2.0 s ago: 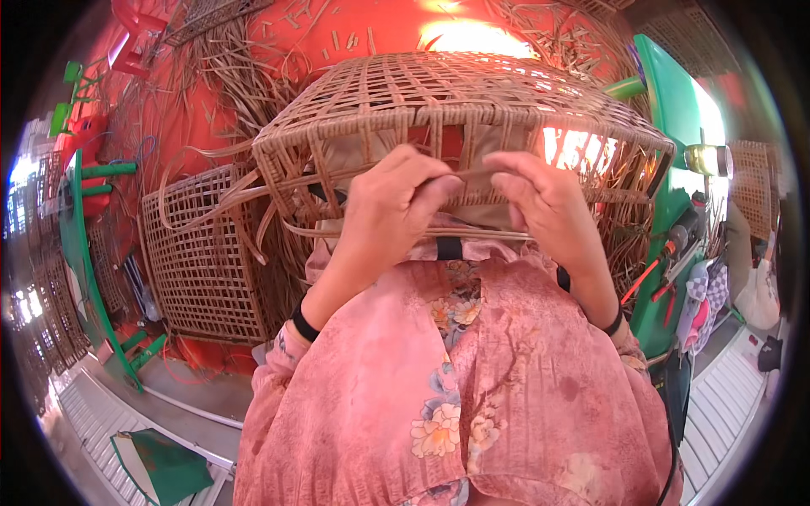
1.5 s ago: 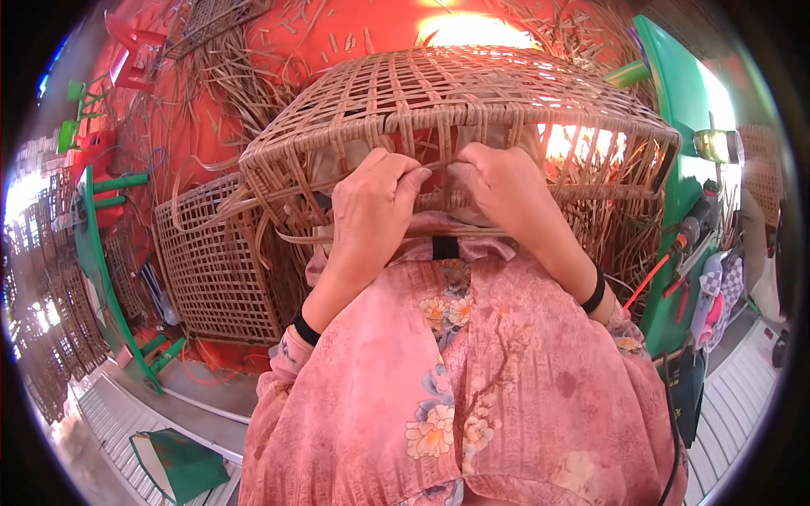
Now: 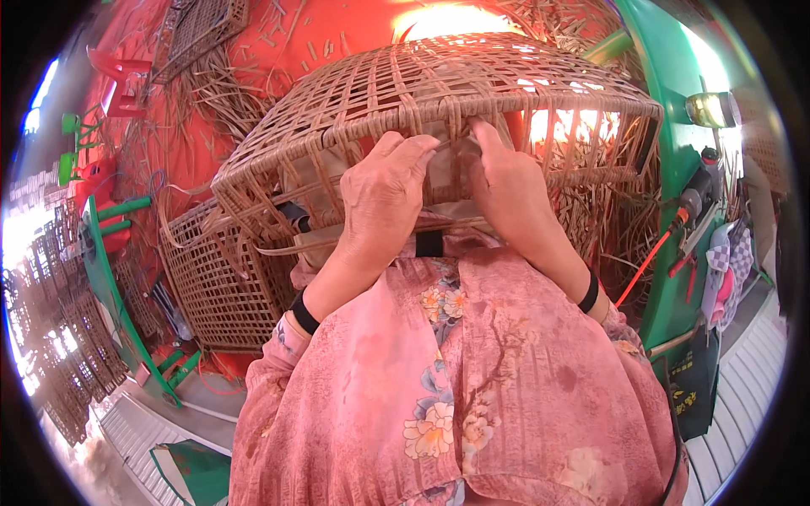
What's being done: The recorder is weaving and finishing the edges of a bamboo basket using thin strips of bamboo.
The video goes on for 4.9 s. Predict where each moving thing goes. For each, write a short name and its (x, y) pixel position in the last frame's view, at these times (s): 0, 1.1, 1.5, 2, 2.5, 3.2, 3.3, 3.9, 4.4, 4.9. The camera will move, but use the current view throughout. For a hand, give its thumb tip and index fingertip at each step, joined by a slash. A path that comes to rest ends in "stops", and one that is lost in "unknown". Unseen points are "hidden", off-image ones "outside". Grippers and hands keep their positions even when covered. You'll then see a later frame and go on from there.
large woven bamboo basket: (437, 111) (434, 112) (431, 104) (417, 100) stops
thin bamboo strip: (445, 142) (474, 145) (491, 137) (524, 146) (494, 141) (530, 135) (541, 139) (633, 161) (584, 126) (598, 130)
left hand: (427, 157)/(431, 144) (478, 158)/(466, 160) (500, 142)/(488, 141) (547, 157)/(540, 154) (528, 150)/(514, 146) (567, 141)/(549, 148) (576, 143)/(557, 147) (653, 167)/(648, 155) (614, 137)/(605, 138) (623, 136)/(616, 130)
right hand: (476, 161)/(475, 133) (502, 150)/(504, 148) (524, 137)/(523, 148) (592, 157)/(581, 150) (550, 136)/(538, 143) (594, 130)/(574, 135) (594, 128)/(573, 139) (696, 173)/(688, 164) (634, 140)/(652, 122) (639, 139)/(654, 126)

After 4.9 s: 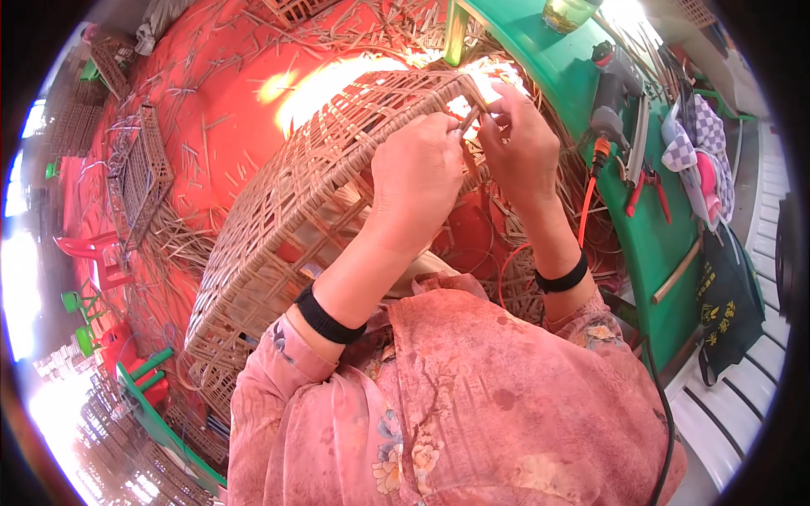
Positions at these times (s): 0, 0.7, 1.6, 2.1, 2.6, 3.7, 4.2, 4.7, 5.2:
large woven bamboo basket: (319, 183) (319, 183) (331, 189) (336, 179) (343, 166) (351, 164) (356, 163) (346, 180) (338, 180)
thin bamboo strip: (467, 121) (414, 164) (364, 203) (291, 269) stops
left hand: (456, 131)/(451, 127) (451, 192)/(446, 177) (216, 347)/(188, 338) (210, 338)/(190, 330) (212, 335)/(204, 325) (213, 342)/(196, 336) (227, 333)/(208, 317) (218, 333)/(203, 318) (240, 308)/(220, 290)
right hand: (487, 114)/(495, 85) (535, 82)/(529, 74) (658, 60)/(648, 62) (598, 78)/(589, 101) (219, 337)/(188, 324) (235, 323)/(205, 310) (245, 311)/(213, 302) (235, 308)/(211, 298) (261, 283)/(229, 271)

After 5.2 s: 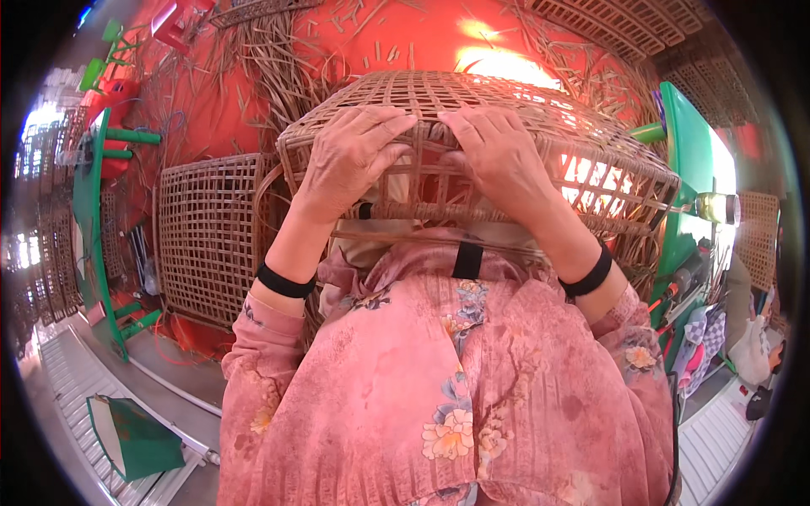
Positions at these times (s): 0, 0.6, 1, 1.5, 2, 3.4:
large woven bamboo basket: (471, 139) (488, 150) (487, 149) (488, 146) (495, 146) (513, 147)
left hand: (400, 152)/(408, 118) (397, 137)/(401, 117) (428, 154)/(447, 116) (435, 146)/(448, 121) (468, 156)/(477, 121) (502, 155)/(535, 131)
right hand: (452, 155)/(444, 115) (452, 135)/(452, 109) (479, 159)/(474, 117) (486, 140)/(466, 115) (512, 155)/(517, 119) (562, 175)/(575, 133)

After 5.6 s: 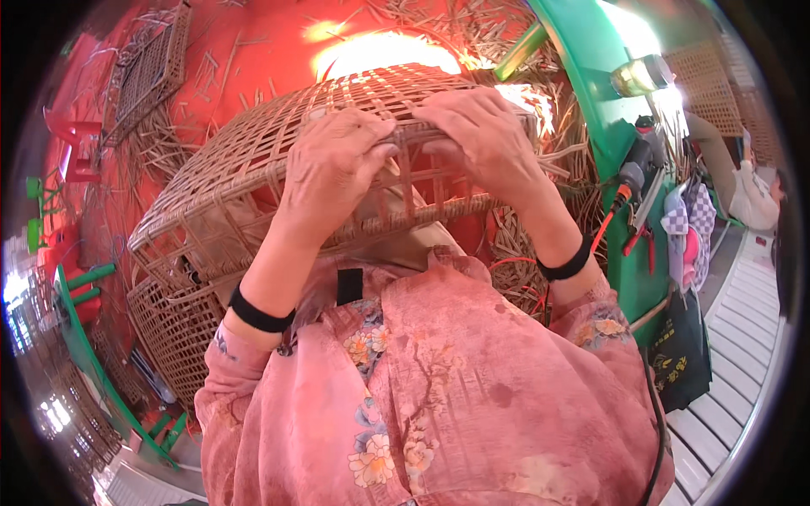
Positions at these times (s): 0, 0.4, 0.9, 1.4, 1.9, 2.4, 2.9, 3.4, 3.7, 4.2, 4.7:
large woven bamboo basket: (335, 158) (332, 157) (339, 148) (338, 153) (341, 150) (329, 163) (307, 159) (302, 172) (294, 174) (315, 164) (314, 163)
thin bamboo strip: (418, 176) (418, 176) (418, 176) (418, 176) (518, 157) (525, 144) hidden hidden hidden hidden hidden
long thin bamboo strip: hidden hidden hidden hidden hidden hidden (139, 291) (139, 291) (144, 295) (156, 308) (153, 274)
left hand: (390, 151)/(390, 122) (446, 147)/(454, 108) (453, 142)/(460, 109) (455, 139)/(458, 112) (501, 138)/(508, 104) (510, 130)/(510, 123) (334, 206)/(329, 191) (210, 249)/(174, 236) (184, 284)/(164, 279) (118, 380)/(113, 374) (171, 267)/(159, 255)
right hand: (435, 146)/(425, 108) (488, 150)/(491, 101) (491, 132)/(496, 100) (488, 127)/(504, 105) (530, 140)/(537, 138) (554, 114)/(551, 108) (499, 152)/(501, 137) (301, 220)/(268, 195) (301, 235)/(264, 206) (345, 219)/(316, 197) (183, 231)/(176, 197)

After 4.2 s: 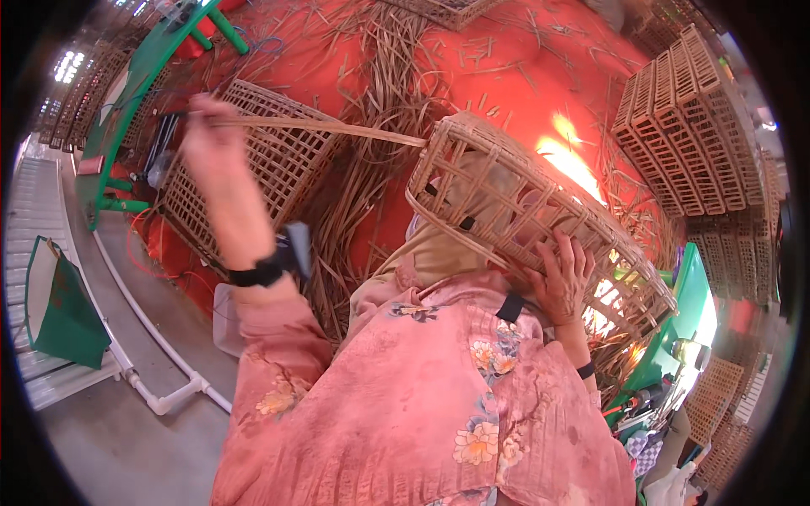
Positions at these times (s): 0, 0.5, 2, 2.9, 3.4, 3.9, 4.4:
long thin bamboo strip: (316, 125) (585, 195) (390, 196) (415, 147) (456, 152) (458, 172) (500, 180)
left hand: (194, 109)/(199, 100) (550, 189)/(550, 170) (423, 202)/(418, 197) (409, 153)/(401, 151) (494, 190)/(498, 177) (477, 181)/(470, 179) (525, 218)/(530, 209)
right hand: (529, 270)/(541, 243) (598, 205)/(589, 173) (482, 206)/(476, 195) (451, 181)/(461, 187) (518, 221)/(522, 214) (497, 209)/(505, 214) (542, 243)/(539, 240)

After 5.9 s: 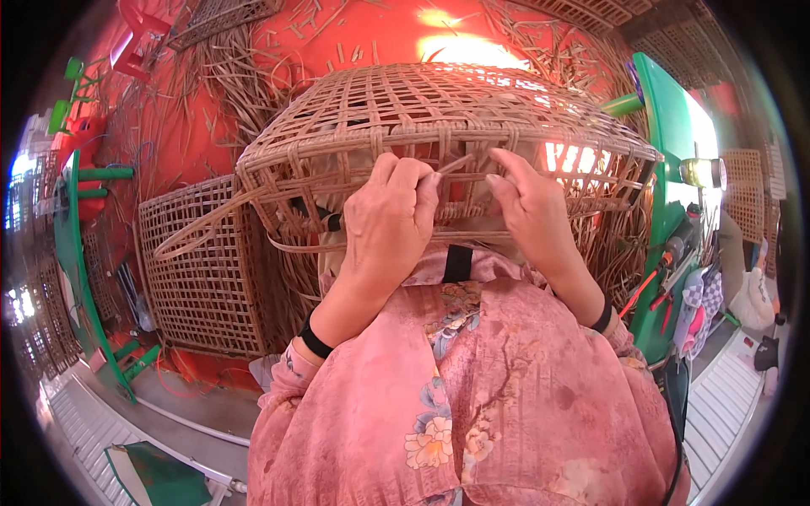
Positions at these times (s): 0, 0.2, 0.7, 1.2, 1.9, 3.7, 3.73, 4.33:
long thin bamboo strip: (445, 168) (451, 167) (530, 190) (492, 163) (532, 173) (559, 172) (559, 172) (603, 176)
left hand: (432, 182)/(427, 180) (439, 170)/(431, 170) (506, 184)/(512, 169) (485, 168)/(478, 166) (516, 181)/(514, 175) (547, 176)/(539, 178) (548, 176)/(539, 178) (579, 178)/(576, 168)
right hand: (489, 178)/(491, 162) (470, 167)/(473, 160) (553, 198)/(544, 195) (506, 175)/(506, 176) (561, 184)/(559, 176) (578, 177)/(565, 177) (577, 177)/(564, 176) (621, 187)/(617, 187)

